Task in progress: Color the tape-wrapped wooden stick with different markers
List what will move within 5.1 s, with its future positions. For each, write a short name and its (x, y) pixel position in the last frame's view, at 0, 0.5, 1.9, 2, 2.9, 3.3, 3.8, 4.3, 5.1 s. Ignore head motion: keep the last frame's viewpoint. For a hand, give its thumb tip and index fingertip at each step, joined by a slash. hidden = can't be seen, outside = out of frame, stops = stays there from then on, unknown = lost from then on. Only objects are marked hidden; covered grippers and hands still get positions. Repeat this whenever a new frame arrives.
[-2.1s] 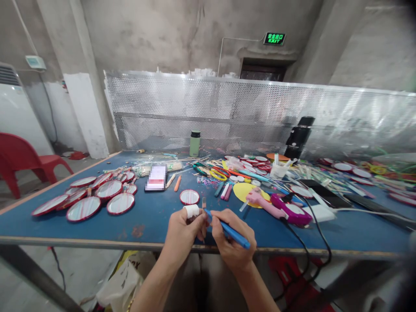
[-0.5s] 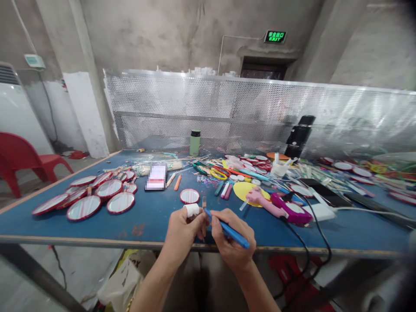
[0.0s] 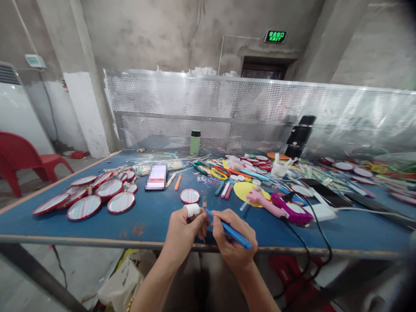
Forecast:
tape-wrapped wooden stick: (205, 214) (204, 214) (204, 214) (204, 214) (204, 214) (204, 214) (204, 214) (205, 214) (200, 200)
blue marker: (231, 231) (228, 231) (231, 230) (232, 230) (232, 230) (232, 230) (233, 230) (234, 231) (223, 217)
left hand: (209, 213)/(207, 223) (209, 213)/(207, 224) (209, 213)/(208, 221) (210, 213)/(208, 222) (210, 212)/(209, 221) (209, 212)/(208, 220) (210, 213)/(209, 221) (210, 213)/(208, 222) (204, 195)/(205, 199)
right hand: (216, 220)/(212, 217) (215, 220)/(210, 217) (217, 220)/(213, 217) (216, 219)/(212, 217) (218, 219)/(213, 216) (218, 220)/(213, 217) (219, 219)/(214, 216) (219, 219)/(214, 216) (207, 214)/(208, 204)

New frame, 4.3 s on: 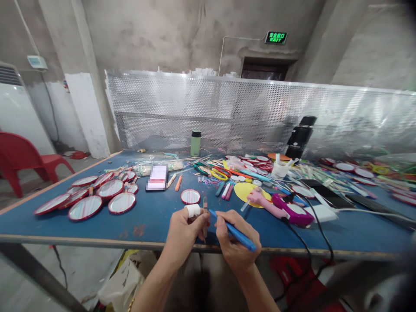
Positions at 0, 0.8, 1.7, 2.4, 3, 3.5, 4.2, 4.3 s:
tape-wrapped wooden stick: (205, 214) (201, 201) (202, 202) (206, 207) stops
blue marker: (235, 231) (223, 217) (239, 216) (235, 221) stops
left hand: (210, 214)/(209, 222) (205, 195)/(206, 199) (208, 203)/(208, 213) (211, 211)/(209, 221) stops
right hand: (220, 219)/(215, 216) (208, 215)/(209, 204) (229, 209)/(225, 199) (223, 212)/(219, 208) (219, 214)/(214, 211) stops

